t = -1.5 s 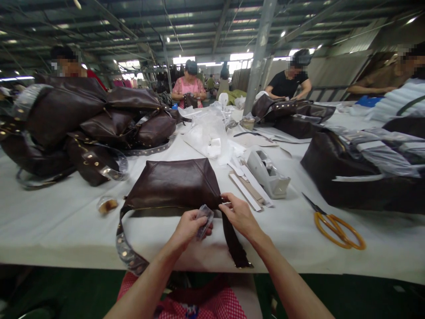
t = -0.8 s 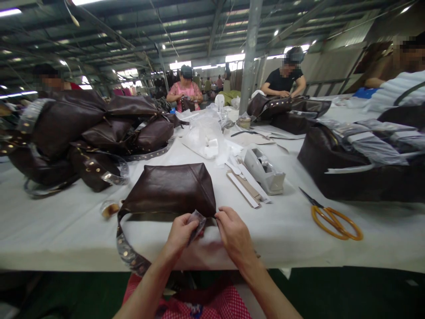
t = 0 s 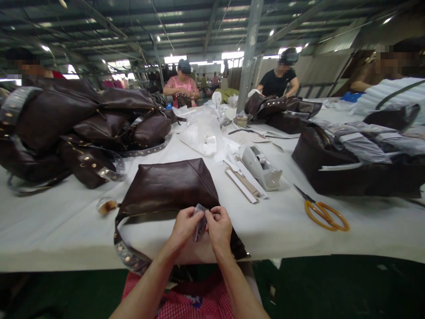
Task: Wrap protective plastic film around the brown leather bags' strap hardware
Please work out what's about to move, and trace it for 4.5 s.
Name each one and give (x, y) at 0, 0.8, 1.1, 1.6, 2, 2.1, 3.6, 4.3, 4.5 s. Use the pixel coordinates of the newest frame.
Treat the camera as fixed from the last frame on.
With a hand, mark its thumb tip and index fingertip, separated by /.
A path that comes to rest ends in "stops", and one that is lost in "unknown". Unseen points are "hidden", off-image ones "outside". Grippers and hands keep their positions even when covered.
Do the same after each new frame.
brown leather bag with studded strap and buckle: (170, 186) (170, 188) (169, 191) (166, 197) stops
small clear plastic film piece: (201, 222) (203, 223) (198, 233) (193, 245) (196, 241) (196, 241) (191, 249) stops
left hand: (203, 213)/(202, 218) (206, 219)/(205, 215) (201, 218)/(201, 226) (198, 232)/(196, 232) (195, 233)/(195, 235) (195, 232)/(196, 235) (184, 257)/(191, 253) (192, 234)/(199, 236) (192, 232)/(200, 241)
right hand: (207, 209)/(211, 212) (213, 204)/(215, 196) (210, 216)/(209, 201) (206, 228)/(206, 213) (201, 237)/(199, 243) (200, 234)/(198, 241) (198, 226)/(201, 239) (200, 229)/(201, 237) (200, 231)/(201, 239)

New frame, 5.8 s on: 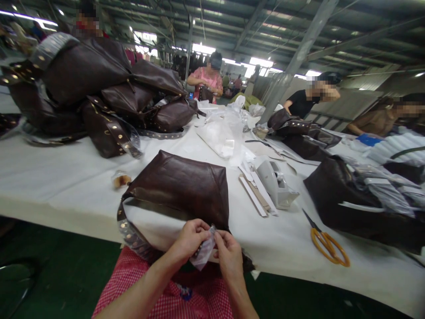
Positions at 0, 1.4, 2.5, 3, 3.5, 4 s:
small clear plastic film piece: (205, 248) (211, 251) (210, 248) (206, 243) (207, 240) (209, 237)
left hand: (210, 234)/(210, 232) (211, 251)/(216, 247) (207, 241)/(214, 257) (208, 230)/(207, 238) (214, 237)/(209, 235) (206, 233)/(217, 232)
right hand: (215, 232)/(212, 235) (212, 225)/(219, 238) (213, 225)/(222, 241) (213, 226)/(217, 236) (211, 225)/(212, 232) (214, 225)/(218, 238)

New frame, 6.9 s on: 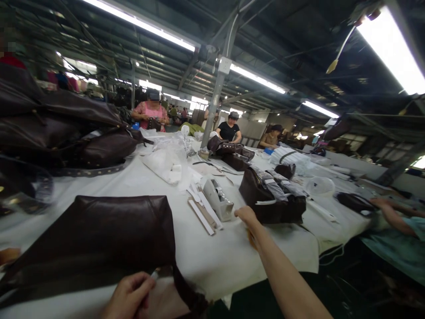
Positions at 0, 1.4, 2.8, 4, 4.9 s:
brown leather bag with studded strap and buckle: (110, 244) (114, 237) (115, 239) (117, 246) (131, 201)
small clear plastic film piece: (154, 276) (158, 279) (149, 288) (159, 234) (159, 234)
left hand: (159, 274)/(152, 292) (151, 289)/(159, 280) (152, 285)/(148, 284) outside (105, 240)/(118, 220)
right hand: (234, 207)/(236, 211) (159, 274)/(158, 288) (156, 269)/(156, 283) unknown

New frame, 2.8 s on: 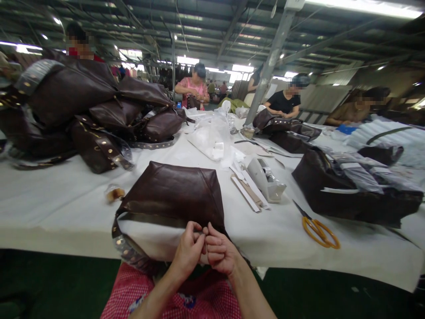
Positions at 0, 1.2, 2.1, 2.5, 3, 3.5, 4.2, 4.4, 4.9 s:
brown leather bag with studded strap and buckle: (175, 195) (177, 200) (184, 169) (181, 164) (183, 163) (185, 164) (183, 167) stops
small clear plastic film piece: (203, 235) (207, 197) stops
left hand: (204, 233)/(201, 232) (109, 256)/(111, 257) (167, 195)/(174, 183) (181, 197)/(187, 194) (224, 204)/(223, 206) (219, 212)/(221, 208) (220, 217)/(218, 211) (216, 229)/(219, 216) (219, 236)/(218, 215)

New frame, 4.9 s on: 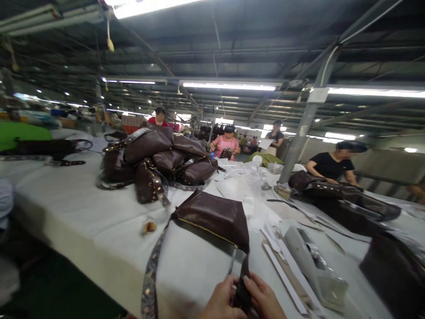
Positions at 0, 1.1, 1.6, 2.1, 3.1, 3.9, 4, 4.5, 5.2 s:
brown leather bag with studded strap and buckle: (214, 218) hidden hidden (223, 211) (218, 207) (211, 218) stops
translucent plastic film sleeve: hidden hidden hidden hidden (245, 219) (207, 275) stops
left hand: outside/(245, 290) (263, 232)/(260, 227) (257, 227)/(254, 223) (263, 239)/(260, 234) (237, 227)/(241, 232) (150, 239)/(158, 228) (135, 235)/(149, 226) (143, 229)/(146, 230) (159, 229)/(154, 234)

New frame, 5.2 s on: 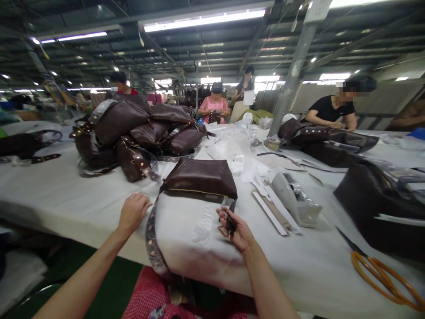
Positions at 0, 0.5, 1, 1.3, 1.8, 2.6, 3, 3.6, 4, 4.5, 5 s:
brown leather bag with studded strap and buckle: (201, 181) (204, 179) (202, 180) (202, 180) (199, 182) (200, 183) (204, 182) (208, 181) stops
translucent plastic film sleeve: (204, 226) (206, 221) (205, 224) (203, 225) (200, 267) (200, 282) (203, 281) (208, 280) (210, 292) (212, 283) (205, 287)
left hand: (151, 202)/(148, 207) (213, 252)/(215, 229) (204, 219)/(201, 216) (200, 219)/(199, 217) (202, 264)/(206, 250) (205, 268)/(204, 275) (210, 269)/(207, 275) (213, 265)/(212, 274) (218, 264)/(215, 267) (218, 268)/(210, 274) (218, 270)/(207, 269)
right hand: (226, 212)/(224, 208) (232, 214)/(230, 207) (232, 214)/(230, 208) (236, 214)/(232, 207) (225, 232)/(232, 216) (223, 238)/(220, 241) (222, 245)/(221, 240) (226, 246)/(224, 239) (228, 246)/(225, 237) (229, 248)/(224, 236) (229, 251)/(224, 236)

